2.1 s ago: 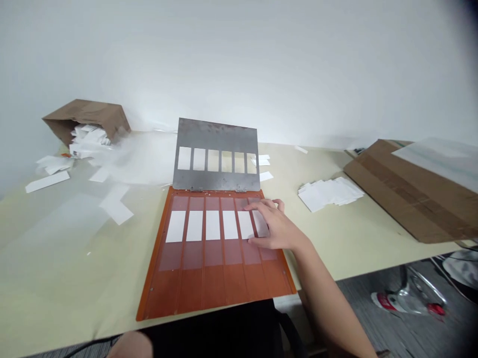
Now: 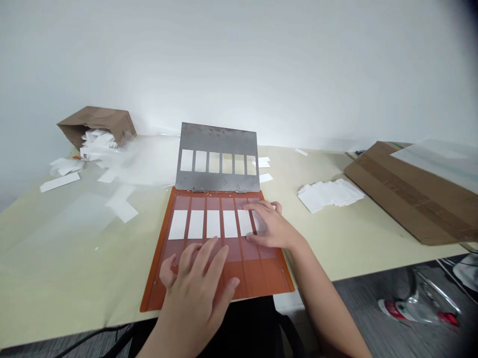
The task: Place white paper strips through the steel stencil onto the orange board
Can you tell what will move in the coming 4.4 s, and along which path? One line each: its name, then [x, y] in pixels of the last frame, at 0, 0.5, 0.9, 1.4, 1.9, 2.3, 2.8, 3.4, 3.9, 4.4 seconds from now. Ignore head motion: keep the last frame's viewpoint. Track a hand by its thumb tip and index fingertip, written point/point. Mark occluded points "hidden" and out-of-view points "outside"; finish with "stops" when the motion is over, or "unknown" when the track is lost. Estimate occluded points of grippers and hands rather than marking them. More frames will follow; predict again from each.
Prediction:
left hand: [225, 274]/[225, 251] [258, 287]/[250, 265] [275, 287]/[260, 261] [273, 286]/[260, 262] [272, 286]/[260, 262] [272, 284]/[258, 261] [272, 283]/[263, 259] [62, 134]/[60, 126] [160, 222]/[175, 226] [158, 239]/[164, 237]
right hand: [250, 236]/[244, 211] [251, 235]/[245, 211] [251, 235]/[245, 210] [251, 235]/[245, 211] [251, 235]/[245, 211] [251, 235]/[245, 211] [252, 235]/[245, 213] [240, 236]/[235, 225] [184, 258]/[181, 247] [181, 242]/[185, 239]

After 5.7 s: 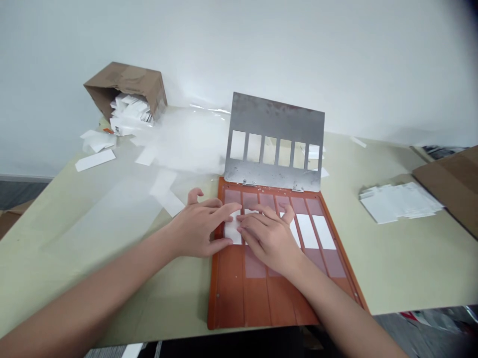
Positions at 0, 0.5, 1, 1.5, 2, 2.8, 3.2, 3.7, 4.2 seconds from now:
left hand: [228, 237]/[238, 213] [229, 239]/[240, 207] [230, 239]/[239, 196] [230, 239]/[237, 201] [229, 239]/[236, 203] [248, 272]/[243, 245] [261, 290]/[244, 244] [263, 288]/[241, 247] [263, 289]/[242, 251]
right hand: [244, 225]/[240, 229] [242, 225]/[242, 229] [243, 229]/[236, 214] [241, 221]/[231, 216] [243, 218]/[241, 224] [245, 216]/[241, 226] [243, 216]/[233, 199] [239, 209]/[231, 199] [238, 218]/[233, 223]

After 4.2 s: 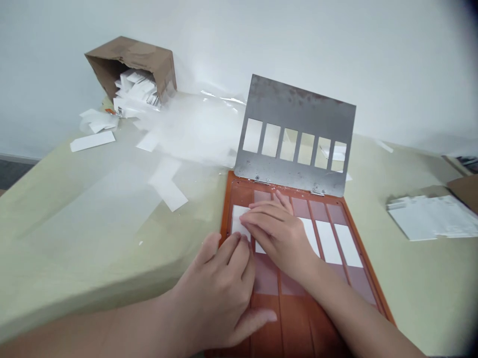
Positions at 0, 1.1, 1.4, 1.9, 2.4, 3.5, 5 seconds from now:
left hand: [278, 312]/[250, 258] [268, 306]/[248, 256] [268, 306]/[249, 257] [268, 307]/[250, 256] [268, 309]/[249, 256] [271, 309]/[252, 256] [245, 249]/[238, 208]
right hand: [249, 220]/[241, 224] [251, 225]/[242, 230] [252, 225]/[242, 232] [252, 224]/[242, 231] [251, 225]/[241, 232] [251, 225]/[240, 232] [243, 230]/[245, 210]

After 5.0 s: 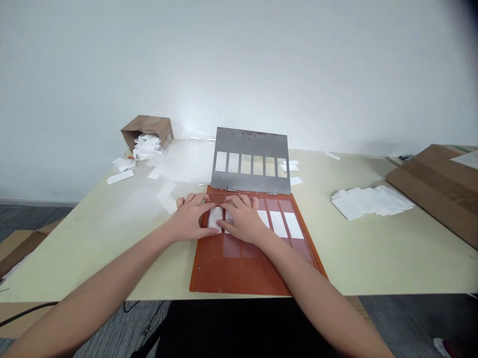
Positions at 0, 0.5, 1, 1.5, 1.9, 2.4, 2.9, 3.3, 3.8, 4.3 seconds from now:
white paper strip with clear film wrap: [215, 219] [222, 214] [299, 180] [345, 208] hidden hidden hidden hidden hidden hidden
left hand: [220, 233]/[216, 209] [223, 215]/[218, 206] [229, 198]/[226, 196] [219, 206]/[222, 209] [217, 208]/[222, 210] [219, 209]/[226, 213] [219, 210]/[229, 209] [219, 209]/[230, 206] [219, 209]/[230, 206] [229, 215]/[229, 209]
right hand: [218, 221]/[221, 210] [220, 215]/[224, 203] [302, 183]/[301, 177] [327, 183]/[330, 178] [238, 218]/[235, 208] [233, 234]/[235, 217] [235, 231]/[237, 221] stops

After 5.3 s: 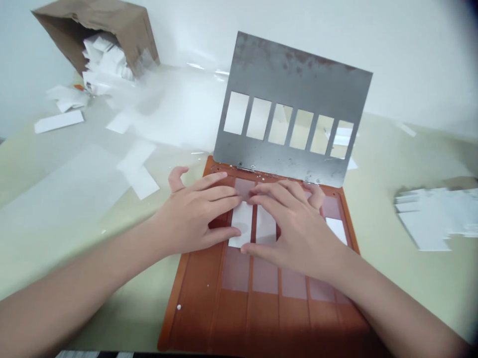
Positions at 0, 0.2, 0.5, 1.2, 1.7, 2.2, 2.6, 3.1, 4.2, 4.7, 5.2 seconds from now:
left hand: [241, 226]/[238, 206] [241, 226]/[238, 206] [238, 222]/[239, 211] [246, 243]/[240, 214] [242, 238]/[241, 211] [242, 237]/[240, 213] [243, 238]/[241, 211] [242, 239]/[242, 211] [256, 287]/[248, 246] [256, 288]/[250, 246] [255, 284]/[249, 249]
right hand: [241, 240]/[250, 209] [241, 240]/[250, 210] [243, 242]/[248, 210] [241, 236]/[246, 207] [248, 221]/[250, 212] [252, 213]/[253, 223] [244, 217]/[250, 207] [244, 217]/[251, 208] [247, 213]/[249, 213] [246, 211]/[250, 214] [248, 212]/[246, 210]

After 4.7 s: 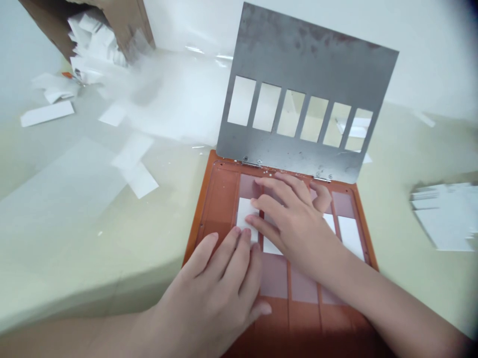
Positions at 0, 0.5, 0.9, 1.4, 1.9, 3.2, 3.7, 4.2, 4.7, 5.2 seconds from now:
left hand: [266, 295]/[257, 247] [265, 291]/[256, 251] [266, 290]/[256, 251] [265, 292]/[255, 250] [267, 300]/[255, 250] [266, 310]/[255, 250] [265, 313]/[254, 252] [280, 336]/[251, 257] [278, 348]/[255, 252] [271, 329]/[248, 257]
right hand: [253, 210]/[256, 212] [255, 212]/[252, 209] [264, 201]/[249, 189] [262, 215]/[255, 226] [264, 223]/[256, 235] [272, 219]/[264, 241] [272, 218]/[267, 245] [272, 221]/[255, 240] [271, 226]/[265, 241] [265, 210]/[261, 213]

